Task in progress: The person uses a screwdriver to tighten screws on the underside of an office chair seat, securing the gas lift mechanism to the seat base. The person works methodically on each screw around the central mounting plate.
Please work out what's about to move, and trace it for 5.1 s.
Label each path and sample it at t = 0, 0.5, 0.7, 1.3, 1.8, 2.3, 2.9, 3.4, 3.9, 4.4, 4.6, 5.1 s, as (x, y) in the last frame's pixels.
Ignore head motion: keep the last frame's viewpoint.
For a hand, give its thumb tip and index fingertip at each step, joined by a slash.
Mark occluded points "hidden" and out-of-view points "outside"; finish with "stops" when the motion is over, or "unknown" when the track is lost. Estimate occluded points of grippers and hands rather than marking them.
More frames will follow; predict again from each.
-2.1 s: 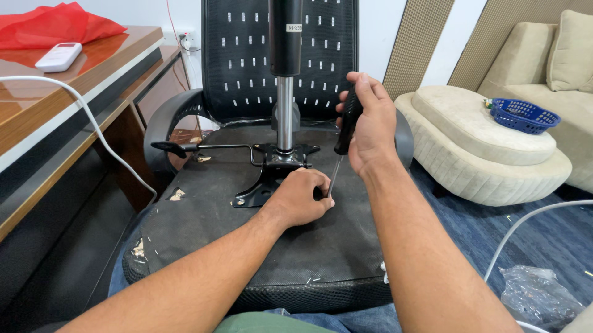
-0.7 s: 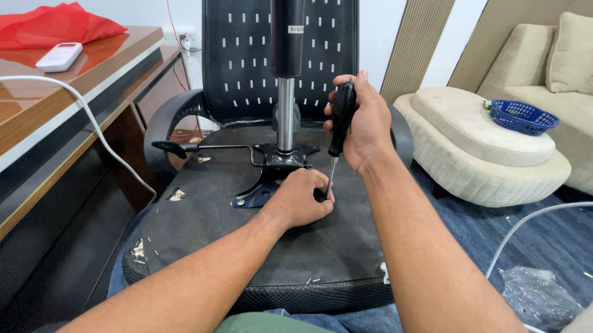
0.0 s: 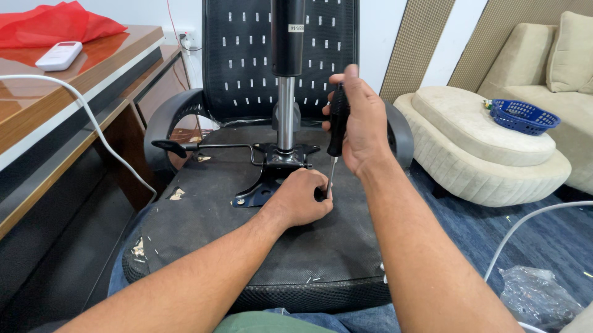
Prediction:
black-handled screwdriver: (337, 137) (337, 137) (337, 136) (340, 137) (342, 137) (345, 138) (345, 138) (347, 140) (341, 138) (348, 139) (347, 139) (352, 142)
left hand: (329, 200)/(323, 197) (332, 201)/(337, 190) (331, 201)/(332, 185) (332, 200)/(339, 184) (332, 201)/(341, 192) (331, 202)/(341, 195) (332, 201)/(336, 197) (333, 202)/(335, 197) (332, 202)/(334, 196) (331, 201)/(331, 196) (332, 202)/(333, 197) (333, 202)/(336, 196)
right hand: (353, 67)/(330, 84) (364, 70)/(330, 80) (352, 70)/(330, 81) (360, 76)/(340, 81) (371, 78)/(345, 80) (376, 80)/(349, 76) (339, 118)/(347, 104) (345, 130)/(337, 126) (348, 132)/(336, 133) (361, 129)/(342, 131) (344, 131)/(338, 130) (363, 107)/(361, 99)

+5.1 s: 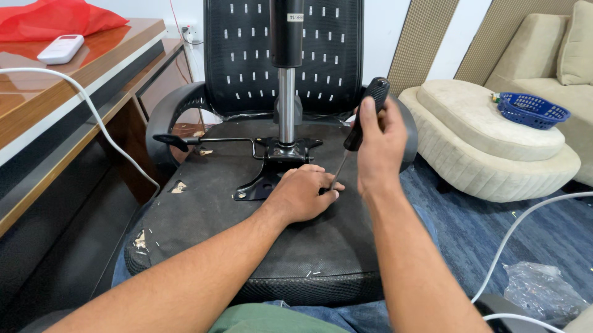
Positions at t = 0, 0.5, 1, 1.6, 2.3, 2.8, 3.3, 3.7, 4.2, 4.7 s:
black-handled screwdriver: (356, 133) (363, 137) (350, 132) (348, 133) (340, 133) (345, 132) (343, 133) stops
right hand: (366, 97)/(364, 89) (402, 61)/(383, 86) (385, 66)/(361, 78) (379, 67)/(359, 78) (343, 62)/(337, 72) (361, 60)/(347, 72) (364, 60)/(341, 72) (364, 61)/(337, 71) (349, 69)/(337, 70) (341, 68)/(334, 65)

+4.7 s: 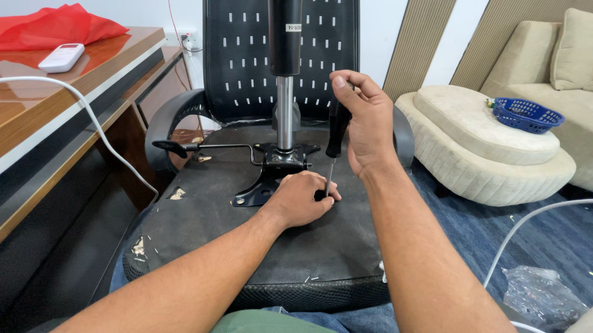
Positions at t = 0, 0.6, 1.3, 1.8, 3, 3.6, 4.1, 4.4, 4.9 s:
right hand: (337, 76)/(331, 73) (347, 75)/(330, 78) (356, 74)/(333, 80) (364, 75)/(335, 78) (349, 73)/(327, 78) (338, 72)/(329, 82) (359, 72)/(335, 82) (340, 71)/(330, 78) (334, 75)/(330, 82)

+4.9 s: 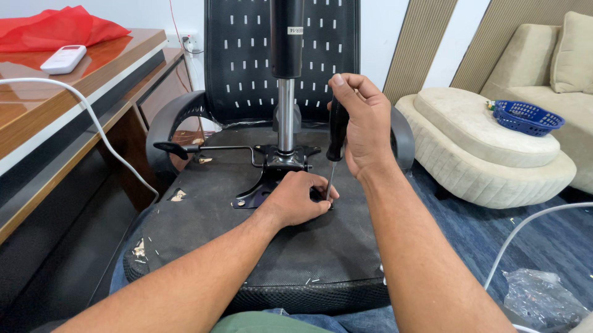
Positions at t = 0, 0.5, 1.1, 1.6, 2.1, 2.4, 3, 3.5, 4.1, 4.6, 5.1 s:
right hand: (335, 77)/(331, 84) (347, 72)/(328, 86) (333, 77)/(324, 86) (341, 75)/(328, 88) (350, 74)/(326, 84) (334, 78)/(323, 84) (340, 77)/(324, 84) (337, 78)/(324, 82) (351, 77)/(326, 83) (339, 77)/(320, 87) (336, 75)/(320, 84)

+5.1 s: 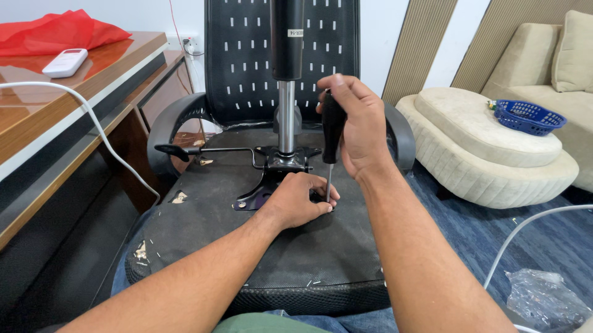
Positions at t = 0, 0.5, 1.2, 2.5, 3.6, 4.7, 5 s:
right hand: (336, 77)/(320, 86) (326, 80)/(318, 88) (330, 79)/(316, 85) (320, 82)/(300, 87) (309, 88)/(297, 93) (333, 73)/(305, 88) (339, 73)/(313, 85)

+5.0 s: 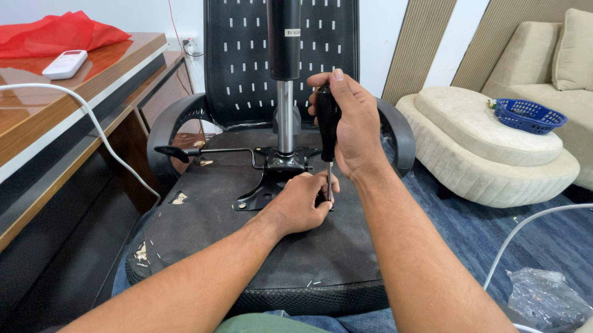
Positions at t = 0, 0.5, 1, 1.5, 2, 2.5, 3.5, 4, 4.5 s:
black-handled screwdriver: (328, 142) (348, 141) (354, 143) stops
left hand: (329, 201)/(334, 191) (328, 205)/(327, 203) (328, 201)/(321, 203) (328, 203)/(326, 202) (328, 204)/(329, 200) (330, 204)/(312, 204) (333, 209)/(319, 205) (332, 207)/(322, 200) (325, 205)/(329, 202)
right hand: (337, 72)/(311, 85) (373, 68)/(343, 82) (383, 72)/(355, 85) (386, 77)/(355, 90) (385, 78)/(365, 97) (377, 79)/(356, 99) (374, 76)/(352, 96) (373, 76)/(352, 96) (378, 75)/(355, 95)

